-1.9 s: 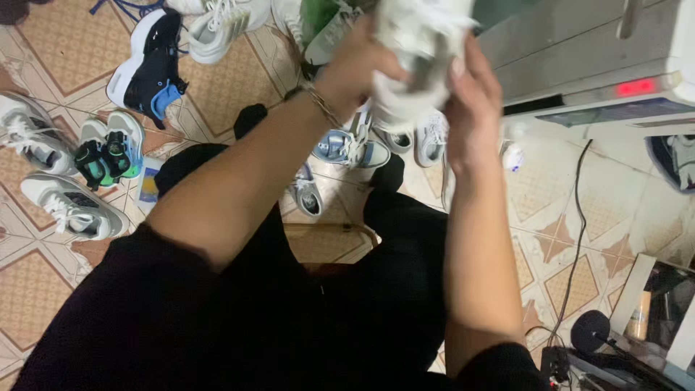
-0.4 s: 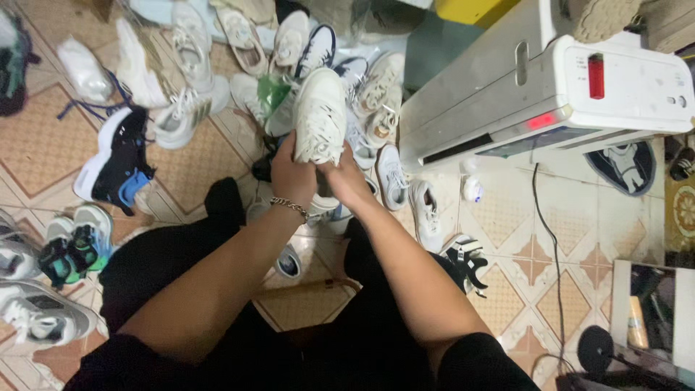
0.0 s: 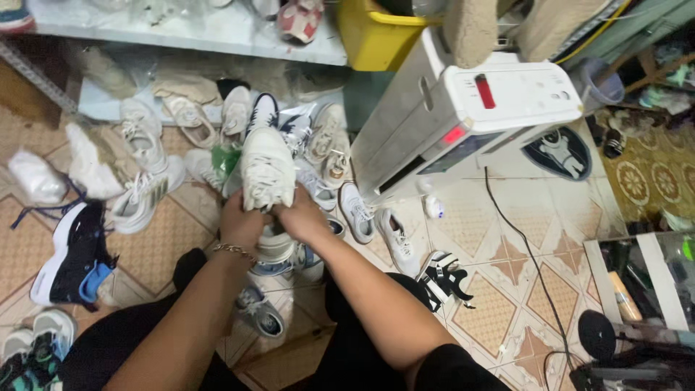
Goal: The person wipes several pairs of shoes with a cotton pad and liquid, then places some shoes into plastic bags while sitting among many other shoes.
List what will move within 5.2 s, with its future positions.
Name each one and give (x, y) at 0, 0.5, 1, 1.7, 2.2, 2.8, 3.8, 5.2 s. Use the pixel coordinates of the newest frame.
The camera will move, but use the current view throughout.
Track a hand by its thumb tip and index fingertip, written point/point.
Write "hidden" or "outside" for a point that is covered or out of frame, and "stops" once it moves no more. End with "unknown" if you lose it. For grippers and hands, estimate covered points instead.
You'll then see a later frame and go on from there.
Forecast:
off-white lace-up sneaker: (268, 179) (265, 186) (262, 189) hidden hidden hidden hidden outside
left hand: (269, 211)/(251, 188) (278, 207)/(262, 201) (262, 214)/(259, 207) unknown
right hand: (271, 206)/(292, 181) (276, 208)/(291, 185) (275, 208)/(290, 182) outside outside outside outside outside

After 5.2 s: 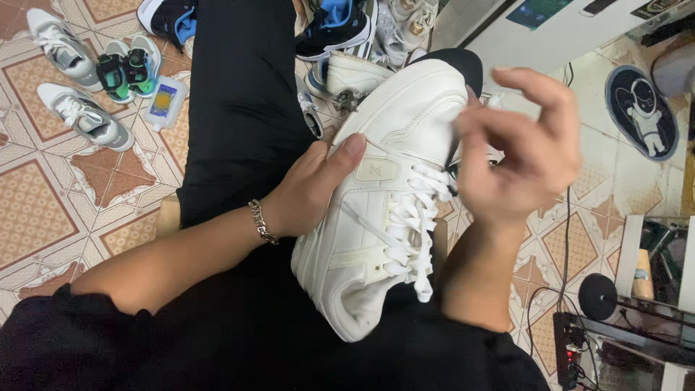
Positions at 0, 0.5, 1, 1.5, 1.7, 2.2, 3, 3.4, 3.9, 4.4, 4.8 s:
white leather sneaker: (375, 195) (371, 198) (368, 200) (386, 212) (389, 214) (386, 212) (381, 211) (368, 197) (367, 201) (367, 208) (368, 181)
small white cotton pad: hidden (466, 122) (450, 113) (479, 107) hidden hidden hidden (465, 114) (443, 139) (417, 160) (512, 111)
left hand: (359, 139)/(356, 176) (356, 143)/(326, 179) (356, 137)/(376, 156) (395, 171)/(372, 194) (400, 172)/(392, 201) (397, 170)/(396, 190) (411, 205)/(400, 179) (373, 177)/(395, 152) (368, 178)/(392, 156) (369, 185)/(392, 172) (357, 130)/(390, 137)
right hand: (464, 111)/(464, 111) (473, 126)/(475, 130) (466, 114)/(466, 113) (489, 112)/(483, 112) (461, 132)/(456, 128) (448, 131)/(438, 135) (433, 128)/(436, 128) (481, 112)/(480, 115) (443, 132)/(443, 134) (426, 152)/(420, 150) (511, 111)/(508, 113)

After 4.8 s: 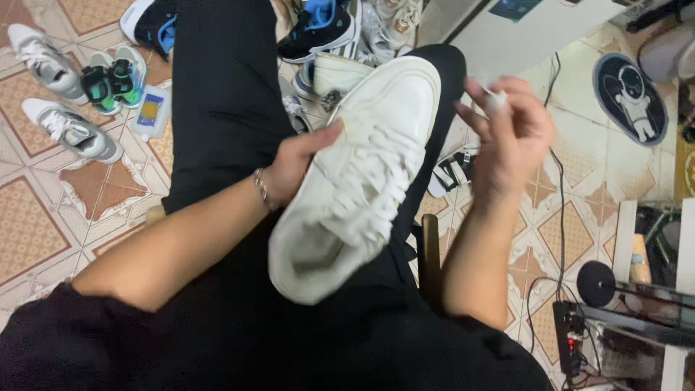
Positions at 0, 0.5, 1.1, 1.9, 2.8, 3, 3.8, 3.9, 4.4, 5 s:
white leather sneaker: (356, 179) (354, 177) (358, 147) (357, 138) (346, 141) (347, 145) (355, 146) (359, 147) (357, 147) (368, 127)
small white cotton pad: (494, 102) (452, 108) (428, 134) (428, 133) (391, 126) (356, 152) (375, 132) hidden hidden hidden
left hand: (342, 129)/(376, 135) (336, 124)/(334, 146) (299, 174)/(330, 157) (328, 172)/(322, 137) (325, 110)/(317, 131) (322, 117)/(297, 139) (333, 121)/(310, 142) (338, 123)/(320, 144) (331, 129)/(332, 149) (331, 169)/(344, 161)
right hand: (493, 102)/(491, 105) (455, 113)/(448, 113) (440, 133)/(437, 134) (431, 134)/(428, 139) (395, 124)/(394, 126) (368, 145)/(367, 147) (375, 134)/(374, 137) (371, 139)/(372, 139) (363, 154)/(364, 154) (473, 118)/(473, 116)

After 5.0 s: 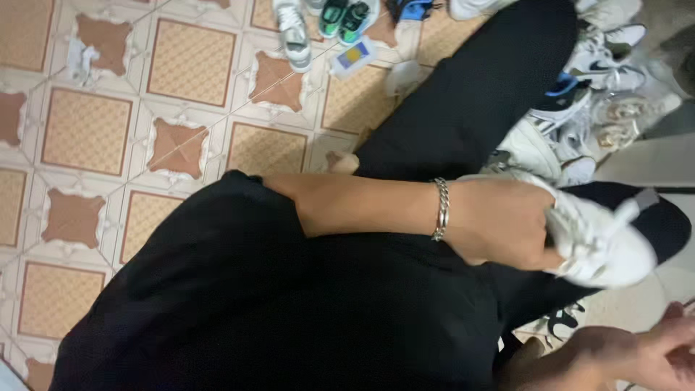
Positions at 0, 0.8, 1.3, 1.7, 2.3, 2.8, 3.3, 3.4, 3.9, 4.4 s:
white leather sneaker: (576, 234) (485, 211) stops
small white cotton pad: hidden (628, 77) (634, 101) (673, 116) (577, 201) (559, 193) (547, 190) (544, 190) (516, 180) (675, 272)
translucent plastic bottle of cleaning liquid: (404, 79) (418, 46) (409, 67) (473, 11) (604, 107) (674, 79) (652, 67) (642, 70) (524, 94) (313, 102)
left hand: (510, 239)/(534, 245) (414, 44)/(431, 24) (422, 71)/(408, 62) (501, 33)/outside (631, 156)/(614, 171) (686, 176)/(643, 176) (666, 173)/(627, 176) (658, 172)/(617, 177) (528, 136)/(546, 121) (331, 113)/(319, 89)
right hand: outside/(693, 308) (632, 89)/(612, 78) (637, 112)/(638, 103) (658, 130)/(681, 114) (560, 212)/(597, 185) (542, 213)/(571, 174) (532, 214)/(556, 172) (528, 213)/(550, 172) (518, 201)/(527, 165) (678, 292)/(694, 274)

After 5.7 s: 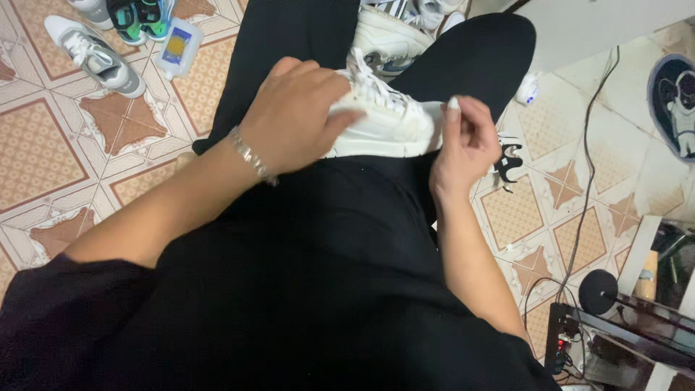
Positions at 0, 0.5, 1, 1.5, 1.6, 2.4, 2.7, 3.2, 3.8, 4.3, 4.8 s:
white leather sneaker: (375, 119) (353, 113) (352, 117) (354, 116) (353, 115) (338, 114) (340, 110) (353, 116) (368, 123) (368, 125) (391, 108)
small white cotton pad: (453, 103) (381, 83) (365, 92) (377, 87) (376, 88) (385, 80) (382, 102) (368, 124) (391, 117) (409, 112) (432, 114)
left hand: (364, 117)/(336, 112) (343, 96)/(305, 114) (342, 106)/(340, 102) (341, 105)/(337, 104) (340, 105)/(337, 103) (329, 87)/(296, 108) (330, 65)/(280, 100) (355, 99)/(325, 105) (376, 113)/(380, 128) (365, 120)/(358, 121) (393, 97)/(386, 97)
right hand: (455, 108)/(456, 106) (386, 89)/(390, 85) (373, 96)/(372, 95) (377, 92)/(376, 96) (379, 91)/(377, 95) (392, 88)/(389, 89) (386, 101)/(382, 103) (376, 122)/(375, 123) (378, 132)/(378, 136) (416, 111)/(417, 113) (439, 113)/(437, 118)

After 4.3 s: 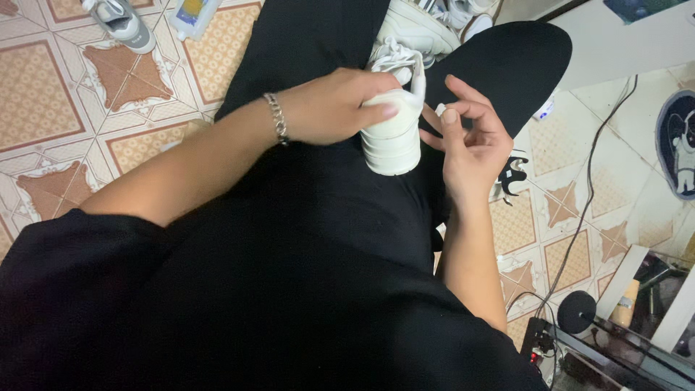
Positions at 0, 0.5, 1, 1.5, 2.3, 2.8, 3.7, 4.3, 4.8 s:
white leather sneaker: (393, 117) (424, 103) (470, 147) (442, 121) (424, 104) (419, 102) (428, 109) (410, 104) (410, 97)
small white cotton pad: (441, 110) (465, 115) (525, 159) hidden hidden hidden (506, 94) hidden hidden
left hand: (392, 112)/(385, 111) (430, 92)/(420, 91) (507, 119)/(428, 115) (513, 87)/(460, 81) (516, 63)/(467, 58) (512, 58)/(466, 49) (470, 85)/(496, 62) (465, 72)/(470, 74) (468, 60)/(463, 68)
right hand: (449, 110)/(448, 112) (473, 115)/(469, 120) (541, 159)/(531, 159) (518, 129)/(504, 135) (489, 100)/(482, 103) (468, 91)/(460, 94) (513, 100)/(504, 102) (437, 107)/(435, 110) (427, 109)/(420, 119)

